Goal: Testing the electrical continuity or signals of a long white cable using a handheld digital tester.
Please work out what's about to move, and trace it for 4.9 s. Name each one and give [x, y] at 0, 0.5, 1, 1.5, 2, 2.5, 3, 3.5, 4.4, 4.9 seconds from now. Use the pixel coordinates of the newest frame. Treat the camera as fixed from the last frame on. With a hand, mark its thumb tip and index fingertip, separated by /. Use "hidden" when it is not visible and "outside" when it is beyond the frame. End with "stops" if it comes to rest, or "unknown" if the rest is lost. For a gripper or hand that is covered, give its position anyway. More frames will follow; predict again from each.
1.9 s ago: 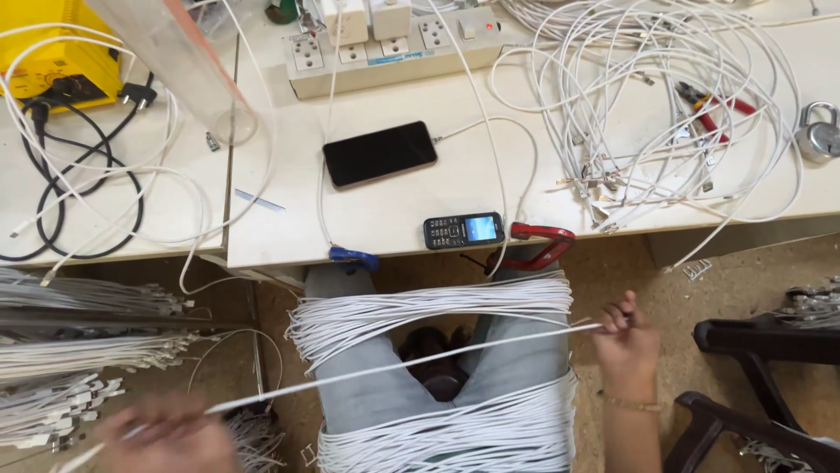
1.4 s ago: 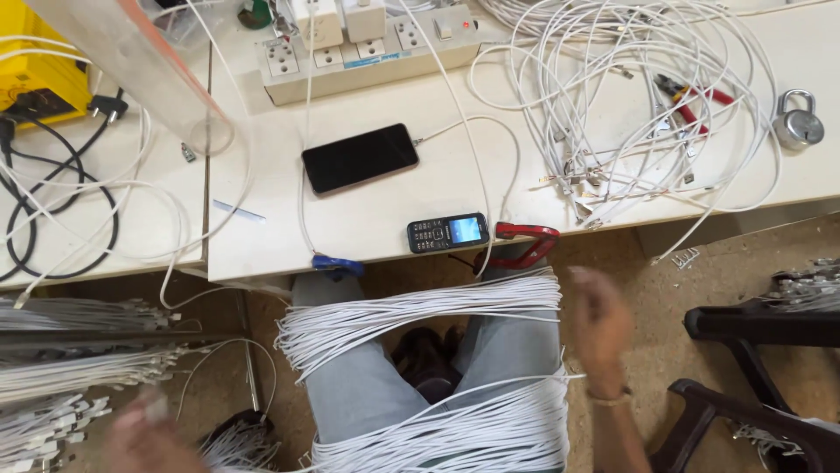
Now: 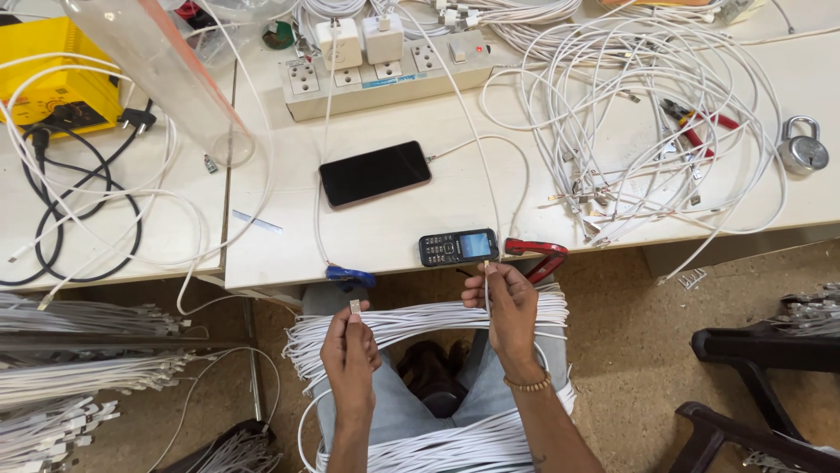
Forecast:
white USB cable: hidden hidden hidden hidden hidden hidden hidden hidden [459, 380] [380, 399]
left hand: [357, 317]/[369, 308] [350, 312]/[361, 300] [336, 295]/[349, 290] [330, 292]/[344, 287] [334, 285]/[350, 293] [332, 288]/[348, 295] [332, 299]/[349, 311] [274, 399]/[250, 399] [388, 354]/[405, 354] outside
right hand: [493, 268]/[479, 269] [494, 268]/[482, 269] [491, 266]/[482, 268] [492, 265]/[481, 270] [491, 263]/[482, 272] [489, 269]/[478, 278] [490, 300]/[486, 309] [595, 325]/[584, 318] [474, 368]/[476, 375] [625, 313]/[615, 309]

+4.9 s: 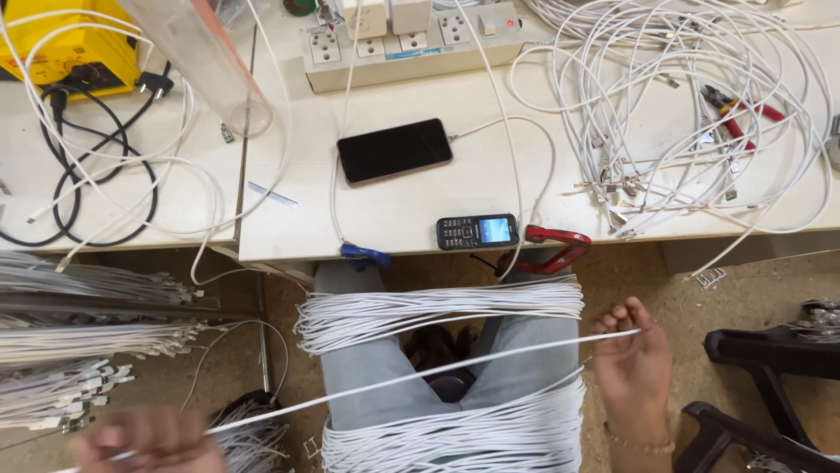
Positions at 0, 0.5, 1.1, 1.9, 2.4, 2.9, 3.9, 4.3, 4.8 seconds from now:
white USB cable: [387, 382] [441, 425] [312, 426] [310, 422] [306, 427] [307, 428] [302, 428] stops
right hand: [641, 311]/[631, 306] [702, 311]/[694, 305] [505, 265]/[489, 263] [509, 256]/[492, 259] stops

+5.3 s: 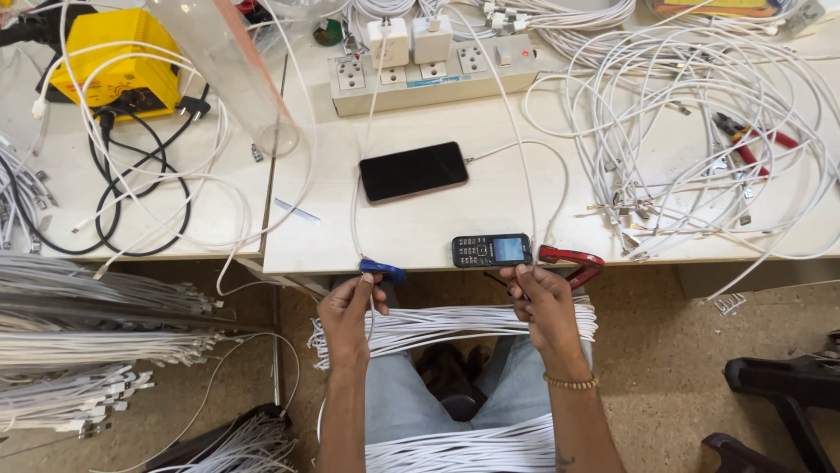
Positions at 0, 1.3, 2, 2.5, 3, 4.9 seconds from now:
left hand: [367, 277]/[378, 277] [368, 276]/[383, 288] [352, 286]/[378, 284] [367, 284]/[383, 286] [366, 291]/[380, 297] unknown
right hand: [522, 268]/[506, 276] [522, 270]/[506, 277] [521, 269]/[506, 275] [519, 269]/[505, 277] [525, 314]/[515, 321] [697, 312]/[691, 304]

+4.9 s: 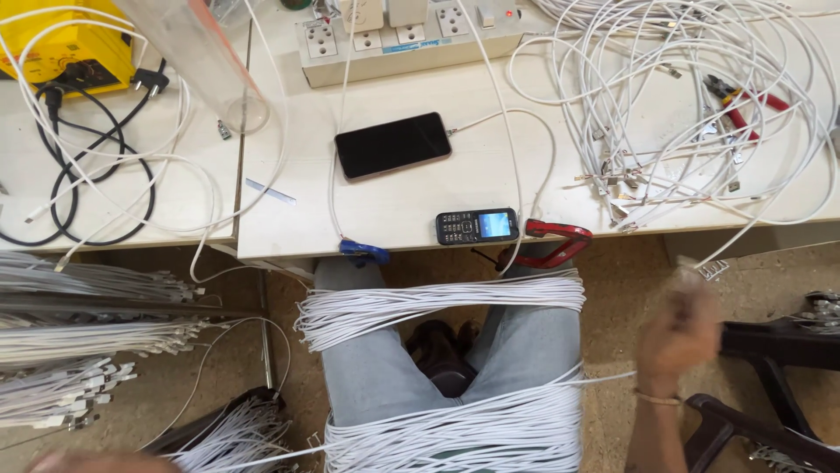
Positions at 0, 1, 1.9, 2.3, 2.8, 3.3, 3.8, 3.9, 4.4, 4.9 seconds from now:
white USB cable: [427, 420] [309, 407] [310, 417] [313, 417] [309, 409] [313, 409] [312, 412] [310, 415] [450, 420] hidden
right hand: [682, 290]/[677, 282] [520, 253]/[499, 255] [506, 252]/[497, 255] [506, 252]/[497, 254] [506, 250]/[498, 255] [508, 251]/[498, 258] [508, 253]/[498, 260] [506, 257]/[498, 265] [638, 321]/[634, 318] [502, 305]/[495, 313]

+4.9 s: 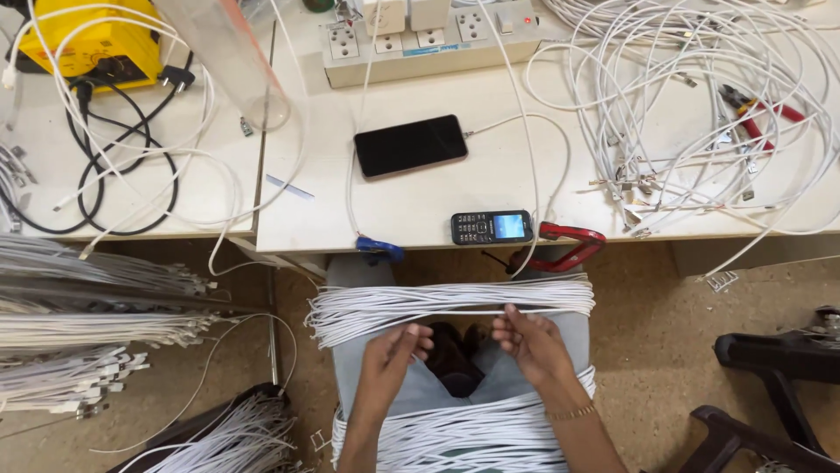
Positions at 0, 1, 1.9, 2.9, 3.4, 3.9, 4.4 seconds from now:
white USB cable: [459, 313] [430, 413] [311, 424] [310, 430] [306, 428] stops
right hand: [512, 310]/[504, 318] [655, 293]/[652, 284] [514, 262]/[513, 256] [515, 254]/[501, 257] stops

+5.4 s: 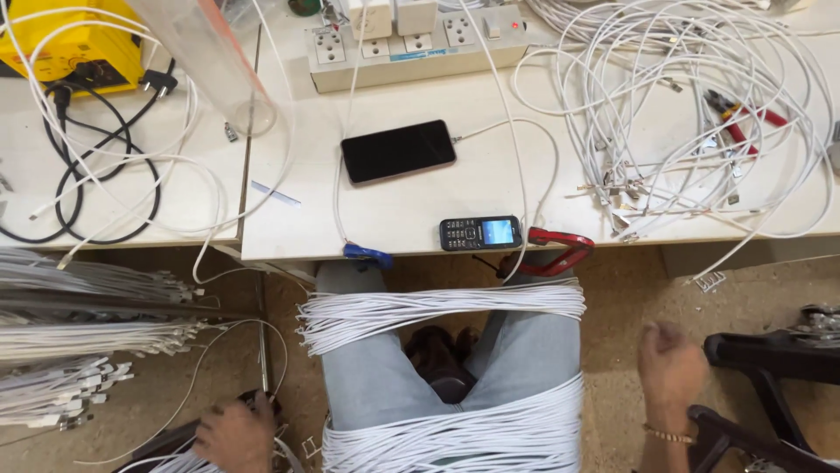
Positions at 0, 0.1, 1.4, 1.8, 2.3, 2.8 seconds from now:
white USB cable: hidden hidden [417, 396] [421, 434] [310, 420] [307, 416]
left hand: [260, 395]/[221, 408] [291, 360]/[276, 354] [141, 397]/[166, 405] [184, 380]/[184, 376] [365, 322]/[371, 314] [367, 317]/[376, 313]
right hand: [644, 328]/[654, 321] [553, 320]/[539, 322] [683, 318]/[682, 315] [608, 289]/[608, 280] [511, 275]/[501, 265] [507, 259]/[495, 261]

